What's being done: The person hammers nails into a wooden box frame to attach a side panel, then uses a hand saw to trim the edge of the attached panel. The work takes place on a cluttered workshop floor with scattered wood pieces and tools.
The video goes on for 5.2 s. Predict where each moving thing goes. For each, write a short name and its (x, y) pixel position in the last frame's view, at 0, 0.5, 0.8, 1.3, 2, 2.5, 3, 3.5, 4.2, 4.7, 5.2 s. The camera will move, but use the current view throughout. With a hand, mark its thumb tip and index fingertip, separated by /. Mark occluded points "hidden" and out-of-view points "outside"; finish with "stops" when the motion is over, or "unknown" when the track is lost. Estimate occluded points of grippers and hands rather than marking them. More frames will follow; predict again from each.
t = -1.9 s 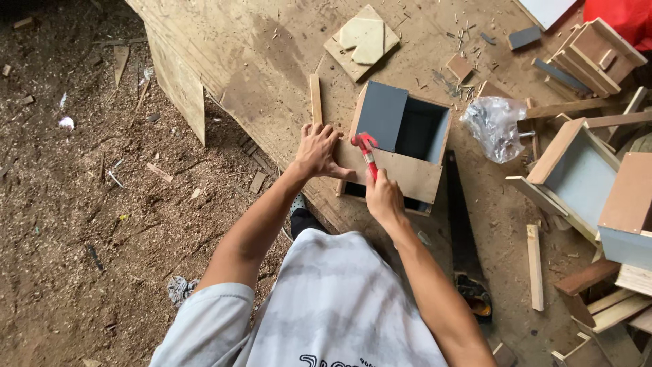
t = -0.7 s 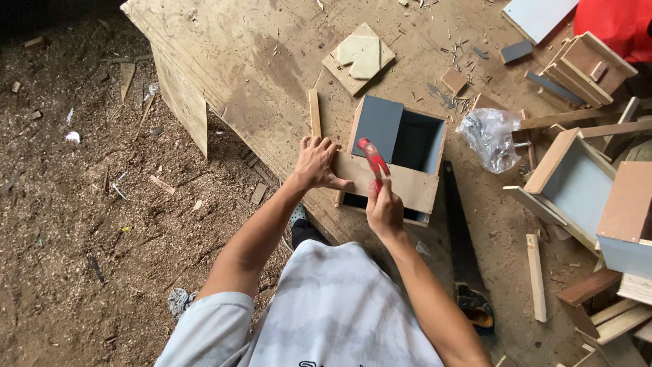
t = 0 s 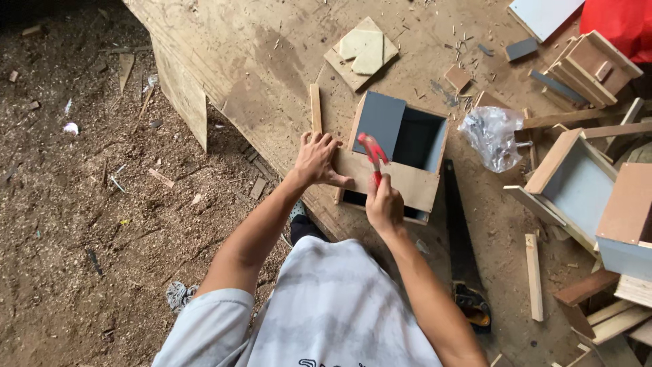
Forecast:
red claw hammer: (377, 173) (370, 172) (378, 176) (405, 186) (398, 180) (408, 178) (423, 149) (426, 145) (426, 141) (413, 169) (407, 171)
wooden box with gray and plywood panels: (394, 158) (394, 159) (396, 162) (388, 159) (387, 160) (389, 151) (407, 146) stops
left hand: (351, 189)/(338, 143) (351, 187)/(337, 144) (351, 175)/(336, 148) (333, 163)/(324, 159) (332, 160)/(324, 161) (349, 149)/(346, 133) (402, 91)/(404, 89) (419, 85)/(417, 85) (393, 128)/(389, 123) (391, 174)/(380, 170) (383, 182)/(384, 177)
right hand: (373, 178)/(379, 181) (367, 176)/(376, 180) (373, 177)/(380, 184) (400, 179)/(397, 189) (392, 176)/(398, 185) (404, 169)/(403, 182) (414, 141)/(412, 153) (416, 140)/(413, 153) (406, 144)/(417, 142) (392, 178)/(401, 177) (382, 181)/(394, 182)

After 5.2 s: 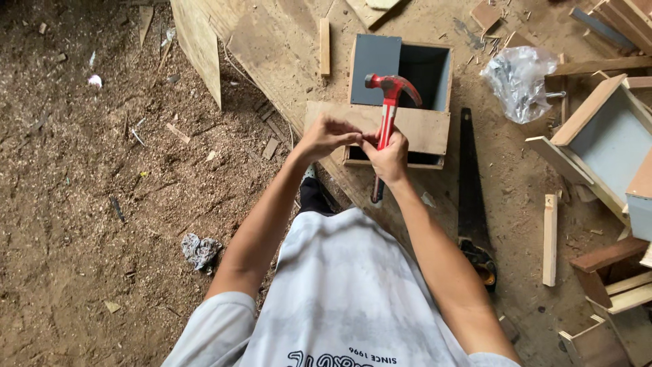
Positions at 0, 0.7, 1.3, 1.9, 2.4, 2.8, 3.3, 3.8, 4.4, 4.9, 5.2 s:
red claw hammer: (386, 126) (396, 126) (395, 127) (398, 131) (393, 155) (391, 163) (387, 164) (384, 167) (380, 166) (386, 165) (384, 162)
left hand: (359, 139)/(362, 134) (350, 141)/(349, 136) (352, 143)/(351, 139) (349, 142)/(351, 139) (350, 142)/(352, 140) (349, 143)/(353, 140) (349, 142)/(352, 139) (349, 142)/(351, 140) (348, 142)/(351, 141) (347, 144)/(349, 141) (339, 149)/(334, 123)
right hand: (359, 138)/(372, 139) (373, 134)/(386, 132) (373, 133)/(383, 134) (382, 136)/(391, 145) (381, 157)/(389, 165) (382, 163)/(393, 174) (378, 167)/(391, 177) (378, 169)/(387, 171) (376, 169)/(385, 171) (379, 168)/(387, 171) (377, 163)/(386, 172)

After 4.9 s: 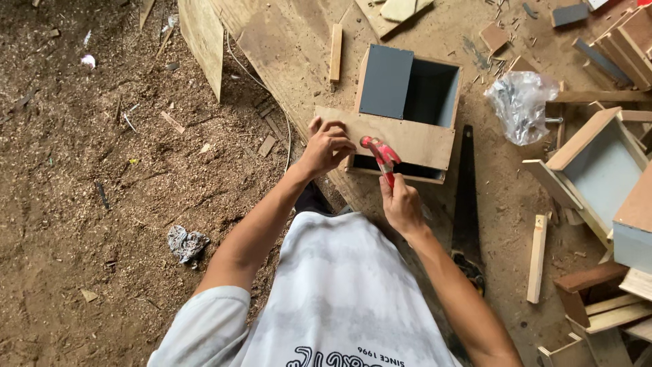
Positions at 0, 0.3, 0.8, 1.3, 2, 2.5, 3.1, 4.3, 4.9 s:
red claw hammer: (388, 175) (386, 173) (386, 165) (376, 165) (378, 157) (384, 161) (390, 161) (399, 157) (383, 162)
wooden box with gray and plywood panels: (405, 113) (403, 112) (399, 108) (399, 108) (397, 100) (394, 106) (384, 106) (385, 102) (384, 100)
left hand: (350, 153)/(353, 150) (341, 157)/(339, 131) (336, 162)/(339, 130) (334, 162)/(337, 128) (332, 156)/(334, 124) (327, 159)/(332, 125) (319, 129)/(291, 111) (328, 140)/(297, 125) (327, 140)/(295, 125)
right hand: (382, 178)/(389, 181) (379, 173)/(387, 182) (381, 172)/(385, 174) (374, 173)/(381, 174) (376, 166)/(384, 169) (380, 167)/(387, 168) (391, 172)/(394, 175) (395, 167)/(396, 158) (382, 171)/(387, 169)

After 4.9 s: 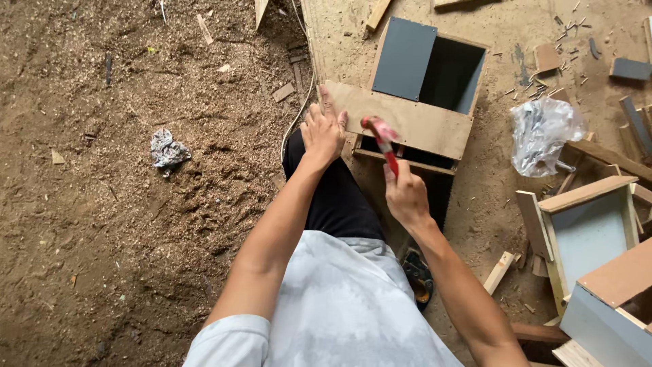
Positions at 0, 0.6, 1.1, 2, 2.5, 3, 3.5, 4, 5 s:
red claw hammer: (391, 159) (388, 159) (383, 160) (396, 162) (384, 163) (386, 159) (393, 155) (392, 155) (471, 160)
left hand: (346, 114)/(319, 85) (345, 115)/(321, 86) (345, 114)/(321, 85) (342, 116)/(317, 87) (342, 117)/(317, 87) (341, 116)/(317, 87) (339, 115)/(315, 85) (342, 117)/(316, 87) (350, 121)/(333, 87)
right hand: (387, 168)/(393, 167) (386, 167)/(391, 168) (380, 169)/(387, 170) (388, 168)/(396, 160) (383, 174)/(389, 175) (384, 171)/(392, 174) (390, 166)/(396, 169) (388, 166)/(392, 171) (461, 160)/(459, 169)

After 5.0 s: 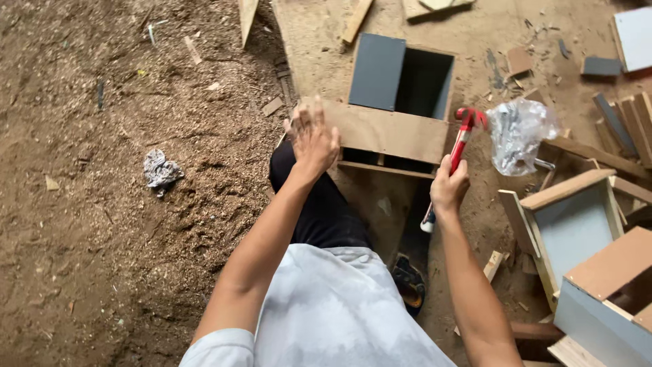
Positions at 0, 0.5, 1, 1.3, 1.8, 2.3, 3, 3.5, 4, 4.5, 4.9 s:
red claw hammer: (456, 155) (444, 158) stops
wooden box with gray and plywood panels: (397, 106) (386, 96) (385, 82) (370, 95) (370, 95) (370, 95) (370, 95) (370, 95) (370, 95) (370, 95) (392, 74)
hand saw with dark handle: (415, 234) (415, 234) (415, 234) (415, 234) (415, 234) (423, 227) (442, 283) (256, 270) (207, 222) (283, 142) (383, 60)
left hand: (337, 127)/(317, 94) (405, 157)/(412, 123) (407, 144)/(402, 105) (378, 187)/(383, 169) (373, 217)/(366, 213) (375, 255)/(379, 252) (398, 251)/(388, 255) (298, 175)/(301, 181) (266, 165)/(270, 167) (307, 97)/(306, 83) (322, 82)/(318, 92)
right hand: (447, 156)/(446, 164) (434, 166)/(442, 161) (401, 199)/(415, 191) (395, 203)/(406, 198) (369, 252)/(395, 244) (370, 262)/(384, 253) (382, 277)/(399, 284) (327, 249)/(347, 248) (314, 223)/(335, 214) (379, 187)/(392, 191) (426, 168)/(438, 167)

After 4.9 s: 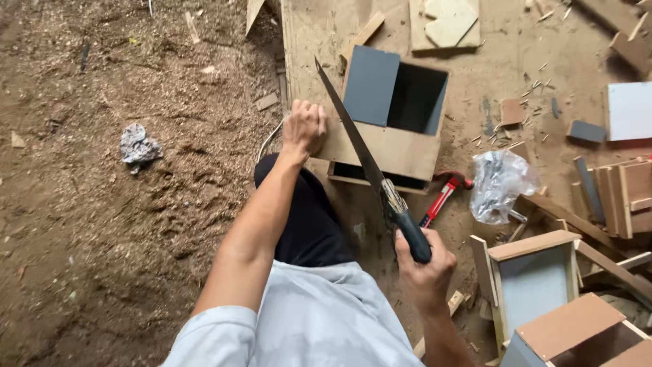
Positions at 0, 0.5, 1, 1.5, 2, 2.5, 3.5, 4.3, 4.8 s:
wooden box with gray and plywood panels: (391, 120) (383, 104) (380, 94) (379, 88) (376, 75) stops
hand saw with dark handle: (369, 165) (363, 182) (334, 196) (323, 190) (323, 174) (325, 147) (336, 156) (336, 175) (334, 150)
left hand: (322, 108)/(316, 116) (317, 111)/(313, 118) (310, 97)/(310, 112) (305, 93)/(307, 104) (310, 97)/(308, 82) (317, 102)/(306, 81) (317, 100)/(309, 86) stops
right hand: (400, 232)/(411, 233) (376, 233)/(379, 244) (365, 214)/(372, 226) (350, 218)/(355, 227) (348, 210)/(353, 220) (342, 187)/(349, 200) (351, 198)/(359, 211) (348, 222)/(358, 237) (342, 196)/(348, 209)

